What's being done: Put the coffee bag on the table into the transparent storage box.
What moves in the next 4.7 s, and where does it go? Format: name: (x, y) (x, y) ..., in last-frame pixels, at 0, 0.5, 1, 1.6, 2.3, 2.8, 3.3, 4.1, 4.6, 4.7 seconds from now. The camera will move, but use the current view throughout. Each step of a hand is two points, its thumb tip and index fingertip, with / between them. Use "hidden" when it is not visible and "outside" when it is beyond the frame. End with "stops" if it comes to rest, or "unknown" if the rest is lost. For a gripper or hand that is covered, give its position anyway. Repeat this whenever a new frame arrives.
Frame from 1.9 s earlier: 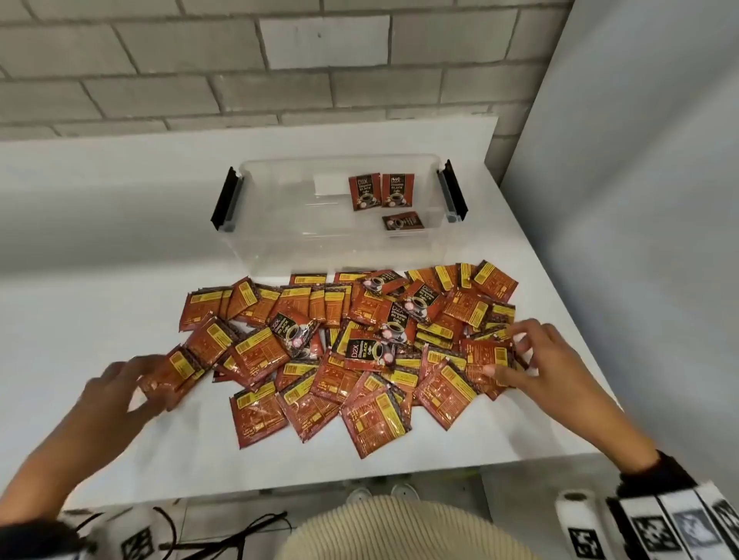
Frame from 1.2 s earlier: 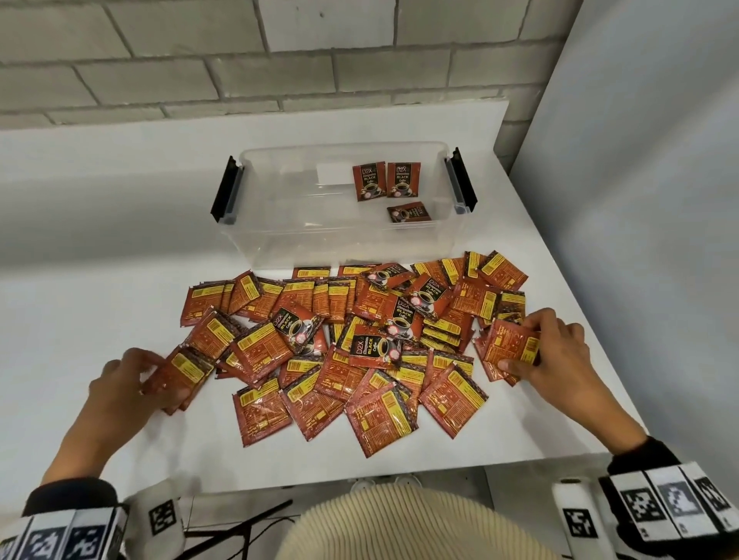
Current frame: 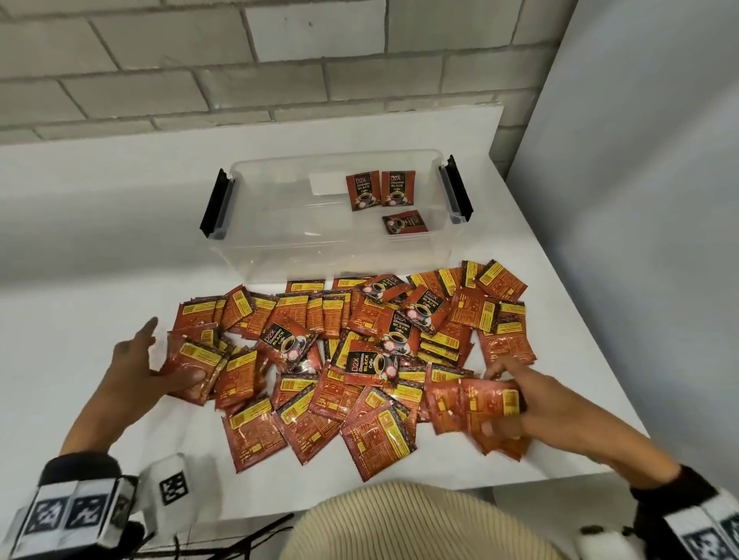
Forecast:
bunch of red coffee sachets: (192, 369) (182, 351) (200, 327) (190, 319) (315, 175) (346, 214) (342, 221) stops
bunch of red coffee sachets: (494, 413) (520, 351) (532, 325) (518, 325) (427, 177) (386, 221) stops
bunch of red coffee sachets: hidden hidden hidden (241, 298) (241, 298) (241, 298) (241, 298) (231, 303) stops
left hand: (211, 372)/(159, 319) (198, 353)/(178, 324) (215, 323)/(211, 312) (204, 319)/(197, 304) (321, 178)/(324, 157) (344, 233)/(337, 196) (304, 218)/(309, 202) (234, 322)/(208, 302) (247, 323)/(214, 316) (235, 308)/(214, 320)
right hand: (479, 433)/(482, 389) (500, 359)/(520, 338) (519, 340)/(529, 313) (504, 342)/(514, 317) (421, 192)/(436, 153) (388, 242)/(391, 193) (439, 217)/(437, 205) (479, 293)/(507, 274) (473, 285)/(485, 268) (474, 282)/(484, 263)

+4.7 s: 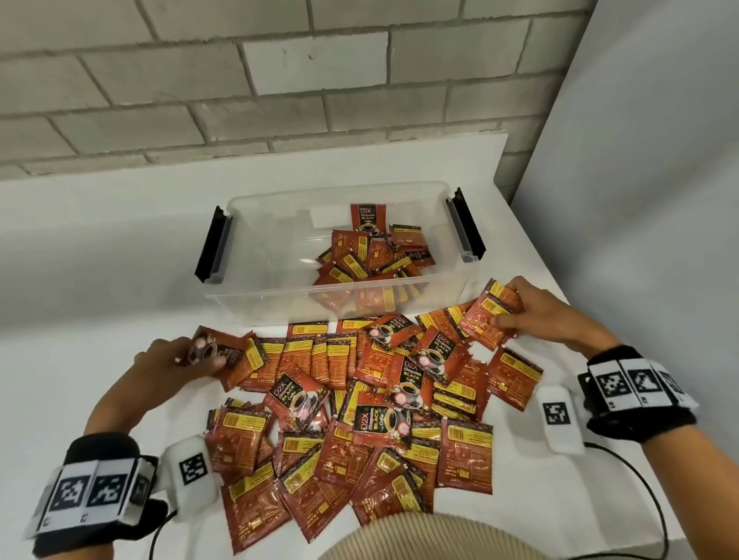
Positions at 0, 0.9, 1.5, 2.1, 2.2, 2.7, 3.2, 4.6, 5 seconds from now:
bunch of red coffee sachets: (225, 354) (256, 367) (271, 367) (279, 357) (288, 360) (307, 366) (319, 361) (357, 260) (357, 260)
bunch of red coffee sachets: (491, 314) (523, 379) (493, 317) (505, 320) (510, 323) (454, 364) (435, 349) (400, 255) (400, 255)
left hand: (233, 361)/(210, 368) (265, 373)/(251, 340) (292, 367)/(277, 329) (288, 356)/(294, 338) (295, 365)/(305, 343) (324, 367)/(310, 340) (327, 370)/(324, 349) (333, 305)/(352, 296) (345, 367)/(340, 320)
right hand: (488, 321)/(497, 300) (518, 392)/(528, 365) (483, 320)/(495, 299) (496, 323)/(497, 306) (502, 326)/(499, 306) (444, 375)/(446, 345) (435, 366)/(422, 339) (418, 307)/(414, 301) (413, 356)/(438, 314)

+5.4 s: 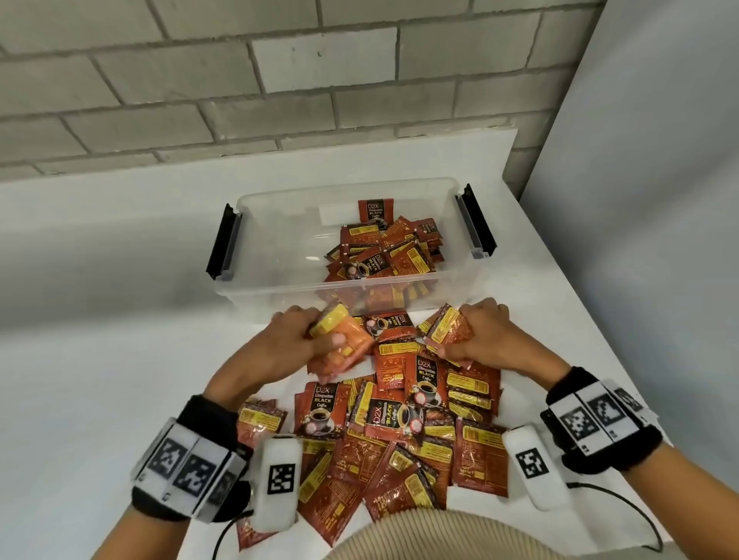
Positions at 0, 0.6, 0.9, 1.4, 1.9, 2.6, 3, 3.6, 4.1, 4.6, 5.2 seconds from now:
bunch of red coffee sachets: (338, 341) (374, 348) (320, 352) (306, 361) (319, 355) (354, 369) (368, 352) (368, 348) (340, 224) (353, 249) (348, 250)
bunch of red coffee sachets: (446, 331) (472, 343) (475, 359) (480, 352) (439, 329) (436, 349) (419, 334) (430, 329) (414, 226) (396, 250) (396, 253)
left hand: (348, 337)/(337, 340) (381, 350)/(373, 339) (330, 350)/(317, 324) (315, 363)/(282, 339) (326, 350)/(310, 328) (362, 363)/(346, 338) (379, 341)/(360, 325) (378, 342)/(381, 319) (342, 211)/(338, 207) (354, 261)/(339, 208) (304, 332)/(319, 306)
right hand: (436, 351)/(453, 324) (462, 358)/(459, 350) (467, 390)/(469, 350) (465, 376)/(458, 350) (421, 342)/(425, 319) (420, 363)/(420, 348) (395, 337)/(396, 330) (412, 336)/(403, 327) (396, 226)/(392, 221) (403, 260)/(400, 225) (450, 331)/(446, 318)

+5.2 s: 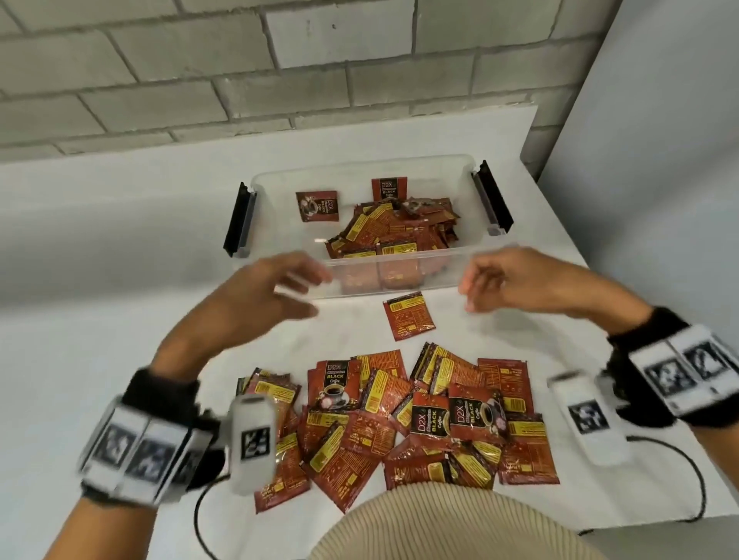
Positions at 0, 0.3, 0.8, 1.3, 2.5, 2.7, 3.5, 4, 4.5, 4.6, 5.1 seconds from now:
bunch of red coffee sachets: (270, 396) (269, 409) (257, 388) (266, 394) (410, 336) (396, 320) (338, 362) (351, 251) (362, 208) (361, 216) (359, 215)
bunch of red coffee sachets: (477, 412) (481, 411) (518, 351) (533, 428) (475, 376) (472, 375) (458, 361) (465, 290) (422, 200) (418, 205) (413, 219)
left hand: (318, 306)/(333, 281) (267, 420)/(294, 377) (266, 390)/(269, 357) (275, 397)/(265, 375) (418, 336)/(416, 314) (408, 320)/(406, 298) (350, 364)/(351, 339) (354, 244)/(361, 240) (371, 212)/(363, 187) (371, 225)/(358, 190) (362, 246)/(370, 205)
right hand: (464, 309)/(460, 296) (495, 411)/(474, 351) (515, 355)/(522, 332) (538, 429)/(519, 399) (460, 399)/(459, 359) (459, 396)/(463, 360) (444, 386)/(448, 350) (458, 310)/(443, 281) (414, 218)/(416, 197) (412, 227)/(414, 200) (425, 248)/(429, 231)

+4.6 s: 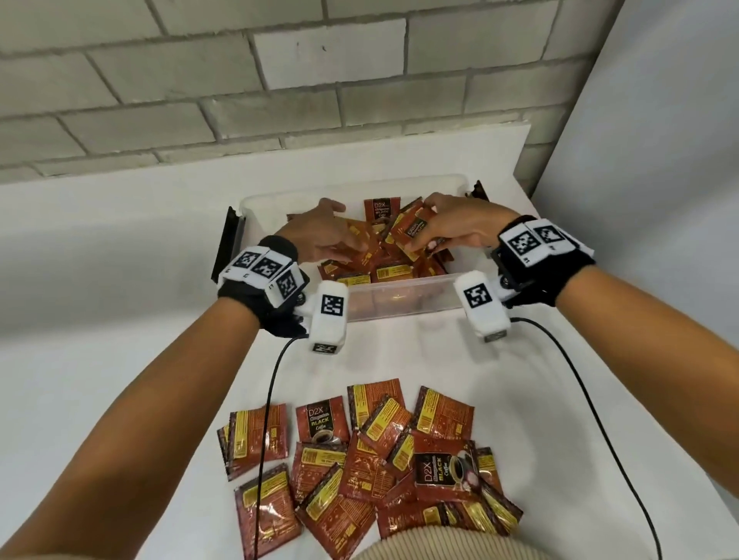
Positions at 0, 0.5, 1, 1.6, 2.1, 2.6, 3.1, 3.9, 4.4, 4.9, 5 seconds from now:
bunch of red coffee sachets: (413, 230) (409, 246) stops
bunch of red coffee sachets: (322, 423) (322, 423) (337, 430) (327, 400) (300, 391) (276, 438) (251, 403) (320, 407) (341, 399) (375, 391) (373, 376)
bunch of red coffee sachets: (445, 468) (445, 468) (442, 460) (478, 395) (519, 435) (508, 470) (512, 389) (440, 452) (452, 379) (439, 383) (444, 372)
left hand: (365, 251)/(351, 213) (356, 276)/(364, 233) (357, 472)/(364, 379) (333, 377)/(329, 373) (294, 356)/(296, 365) (296, 441)/(274, 384) (273, 407)/(259, 386) (343, 407)/(331, 383) (351, 406)/(358, 387) (391, 402)/(389, 373) (390, 387)/(394, 357)
right hand: (407, 253)/(409, 224) (422, 278)/(426, 261) (447, 493)/(429, 395) (471, 421)/(458, 396) (509, 466)/(504, 430) (503, 501)/(486, 444) (509, 403)/(496, 386) (432, 480)/(410, 444) (444, 397)/(434, 370) (424, 409)/(418, 381) (429, 394)/(416, 369)

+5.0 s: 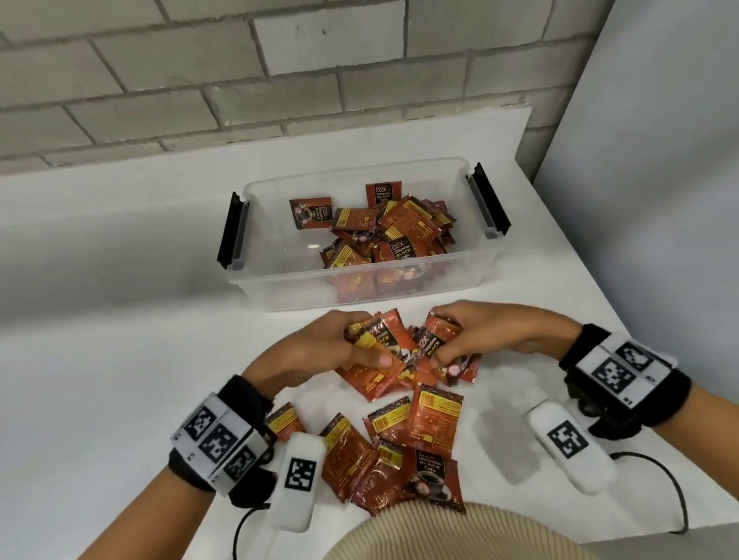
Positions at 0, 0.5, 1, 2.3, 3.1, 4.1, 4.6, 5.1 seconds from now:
bunch of red coffee sachets: (375, 352) (362, 199) (364, 225) (356, 231) (356, 231) hidden hidden hidden
bunch of red coffee sachets: (445, 349) (428, 198) (415, 218) (413, 223) (413, 223) hidden hidden hidden
bunch of red coffee sachets: (346, 455) (346, 455) (346, 455) (310, 477) (276, 443) (342, 236) (361, 233) (361, 233)
bunch of red coffee sachets: (420, 445) (420, 445) (420, 445) (391, 467) (362, 446) (413, 229) (401, 216) (414, 222)
left hand: (392, 362)/(396, 335) (381, 205)/(369, 174) (364, 233)/(352, 180) (320, 471)/(313, 451) (283, 448)/(293, 412) (350, 238)/(342, 213) (333, 213)/(312, 174) (277, 254)/(264, 241)
right hand: (430, 369)/(417, 346) (405, 220)/(413, 197) (417, 215)/(417, 166) (409, 491)/(371, 450) (381, 479)/(314, 394) (403, 229)/(393, 220) (399, 230)/(412, 185) (439, 209)/(439, 221)

